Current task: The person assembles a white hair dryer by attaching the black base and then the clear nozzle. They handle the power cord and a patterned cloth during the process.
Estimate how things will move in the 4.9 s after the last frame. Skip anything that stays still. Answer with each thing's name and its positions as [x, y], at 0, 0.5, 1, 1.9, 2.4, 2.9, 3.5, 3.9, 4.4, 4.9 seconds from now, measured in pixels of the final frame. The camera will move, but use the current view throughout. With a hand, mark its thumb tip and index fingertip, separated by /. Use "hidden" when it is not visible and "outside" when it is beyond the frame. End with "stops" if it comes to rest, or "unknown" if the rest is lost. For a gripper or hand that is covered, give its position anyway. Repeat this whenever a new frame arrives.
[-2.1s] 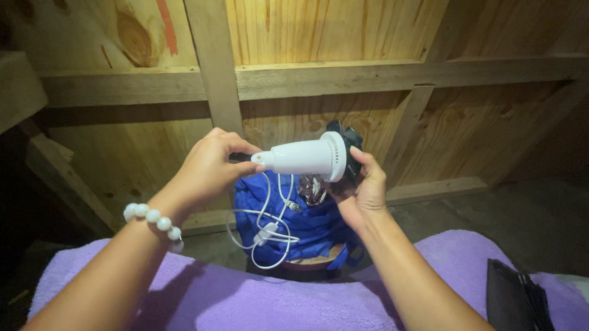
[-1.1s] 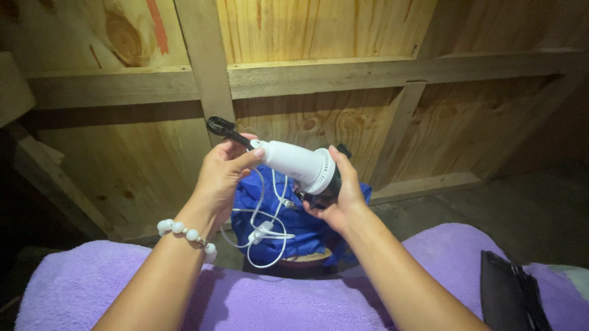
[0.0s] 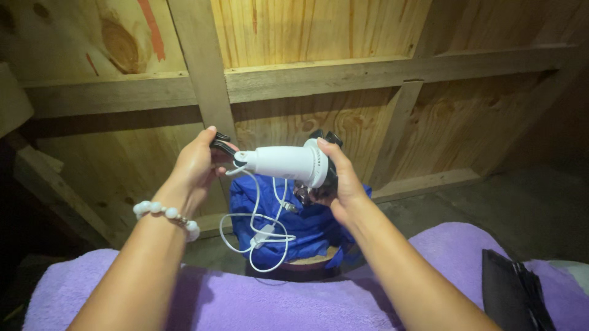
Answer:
white motor body with black hook and cord: [289, 163] [284, 167] [290, 170] [287, 206] [290, 207] [287, 201] stops
dark patterned cloth: [303, 193] [303, 193] [303, 193] [303, 193] [303, 193] [303, 193] [303, 193] [298, 173] [302, 145] [272, 170]
left hand: [211, 127]/[231, 146] [223, 132]/[228, 167] [239, 151]/[237, 141] [263, 161]/[265, 158] [267, 170]/[266, 163] [267, 149]/[272, 161] [266, 148]/[276, 156] [265, 149]/[276, 155] [261, 148]/[269, 152] [261, 146]/[267, 148]
right hand: [323, 141]/[307, 155] [316, 139]/[302, 156] [322, 150]/[316, 148] [267, 175]/[267, 172] [273, 174]/[272, 172] [275, 159]/[264, 142] [305, 156]/[304, 153] [304, 177]/[311, 173] [316, 128]/[310, 121] [276, 159]/[273, 155]

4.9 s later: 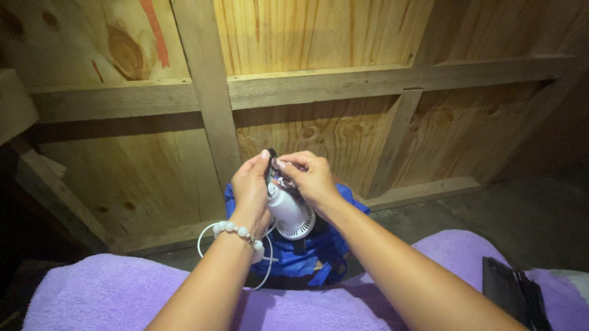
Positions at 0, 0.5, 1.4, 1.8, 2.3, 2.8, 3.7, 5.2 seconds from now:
white motor body with black hook and cord: [289, 211] [290, 215] [295, 216] [295, 216] [301, 219] [301, 221] [310, 227] [309, 226]
dark patterned cloth: [286, 180] [298, 182] [296, 183] [304, 188] [297, 189] [296, 186] [303, 185] [307, 194]
left hand: [265, 154]/[270, 156] [272, 156]/[278, 156] [280, 162]/[279, 152] [284, 164]/[284, 154] [300, 183]/[293, 167] [301, 194]/[293, 176] [312, 207]/[304, 184] [311, 198]/[301, 175]
right hand: [280, 167]/[277, 163] [279, 156]/[276, 148] [284, 155]/[282, 148] [287, 156]/[284, 148] [296, 179]/[292, 177] [291, 177]/[297, 162] [292, 169]/[297, 161] [298, 178]/[300, 173]

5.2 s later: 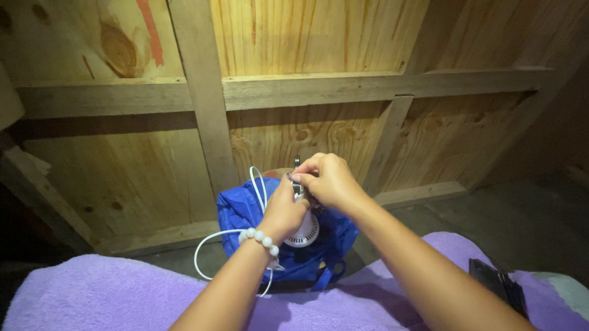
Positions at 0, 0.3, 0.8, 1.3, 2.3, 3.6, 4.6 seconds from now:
dark patterned cloth: [306, 193] [305, 194] [305, 193] [305, 193] [317, 189] [304, 175] [294, 181]
left hand: [307, 198]/[298, 174] [315, 202]/[307, 176] [316, 202]/[311, 184] [312, 204]/[313, 184] [316, 207]/[312, 193] [306, 198]/[304, 182] [307, 200]/[306, 182]
right hand: [295, 177]/[297, 172] [298, 182]/[296, 176] [306, 181]/[301, 175] [307, 187]/[296, 177] [304, 172]/[304, 156] [296, 159]/[300, 152] [297, 165]/[299, 166]

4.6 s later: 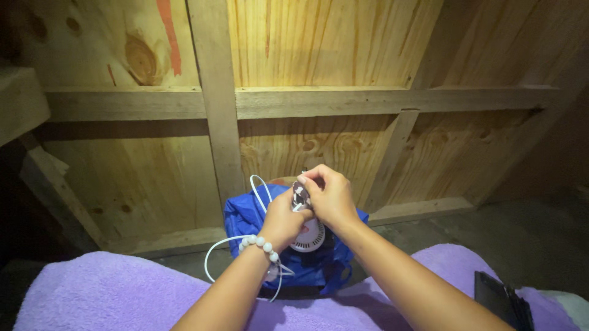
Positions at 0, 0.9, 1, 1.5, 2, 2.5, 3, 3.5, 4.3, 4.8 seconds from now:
white motor body with black hook and cord: [309, 232] [298, 230] [297, 231] [302, 227] [294, 222] [296, 220] [290, 215] [281, 204] [300, 203] [269, 203]
dark patterned cloth: [301, 194] [297, 199] [298, 199] [315, 203] [307, 207] [313, 205] [331, 212] [329, 223] [329, 223] [325, 212]
left hand: [312, 213]/[312, 195] [302, 209]/[304, 192] [302, 206]/[302, 195] [308, 201]/[311, 208] [292, 178]/[304, 193] [292, 195]/[297, 197] [276, 194]/[283, 194] [258, 189]/[269, 184] [279, 196]/[283, 194] [253, 193]/[257, 189]
right hand: [303, 179]/[306, 180] [301, 199]/[300, 193] [299, 202]/[297, 196] [307, 200]/[305, 201] [301, 203]/[299, 196] [315, 216]/[312, 211] [332, 214]/[333, 206] [314, 179]/[311, 184] [337, 192]/[332, 187] [337, 211]/[327, 195]

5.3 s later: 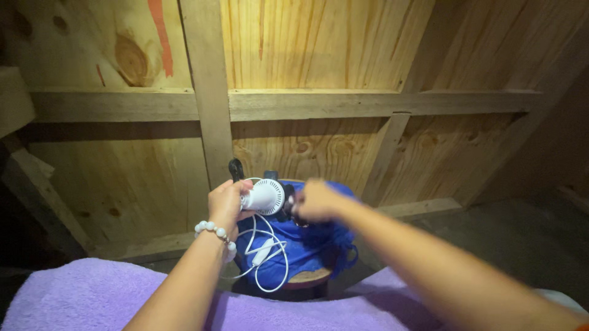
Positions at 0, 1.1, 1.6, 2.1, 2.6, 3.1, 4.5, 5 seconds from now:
white motor body with black hook and cord: [262, 198] [276, 169] [279, 172] [293, 162] [307, 159] [347, 151] [415, 196] [364, 173]
dark patterned cloth: [294, 206] [321, 222] stops
translucent black plastic blade: [479, 287] [479, 287] [479, 287] [479, 287] [479, 287] hidden outside [424, 234]
left hand: [247, 185]/[249, 185] [248, 153]/[236, 172] [231, 156]/[225, 163] [211, 153]/[215, 156] [251, 144]/[236, 157] [359, 141]/[347, 137] [432, 196]/[416, 177] [380, 171]/[363, 150]
right hand: [298, 208]/[303, 205] [294, 158]/[311, 153] [298, 163]/[319, 157] [320, 157]/[327, 162] [333, 155]/[329, 161] [372, 154]/[364, 163] [485, 283]/[484, 278] [445, 190]/[441, 193]

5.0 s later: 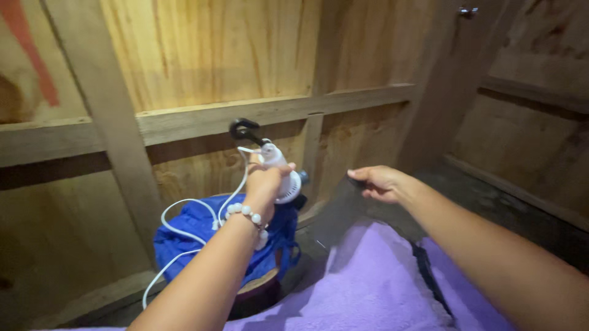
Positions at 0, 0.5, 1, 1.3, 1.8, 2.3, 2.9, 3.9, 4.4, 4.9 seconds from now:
white motor body with black hook and cord: [279, 172] [168, 172] [135, 187] [136, 193] [177, 195] [272, 169] [329, 185] [283, 168] [136, 166] [163, 211]
translucent black plastic blade: [339, 213] [244, 188] [218, 200] [207, 225] [202, 230] [220, 220] [220, 220] [220, 220] [220, 220] hidden
stack of black plastic blades: [428, 274] [428, 274] [428, 274] [428, 274] [428, 274] [428, 274] [430, 272] [371, 199] [222, 208] [207, 231]
left hand: [292, 167]/[274, 151] [189, 167]/[159, 153] [157, 182]/[121, 171] [154, 184]/[123, 175] [194, 187]/[171, 176] [292, 174]/[272, 155] [347, 196]/[333, 169] [300, 175]/[281, 152] [165, 163]/[131, 154] [184, 206]/[157, 195]
right hand: [352, 174]/[350, 177] [280, 183]/[278, 171] [240, 193]/[250, 190] [221, 237]/[231, 230] [225, 226]/[238, 229] [337, 207]/[349, 206] [405, 244]/[419, 254] [346, 181]/[334, 163] [236, 199]/[208, 183] [226, 252]/[202, 238]

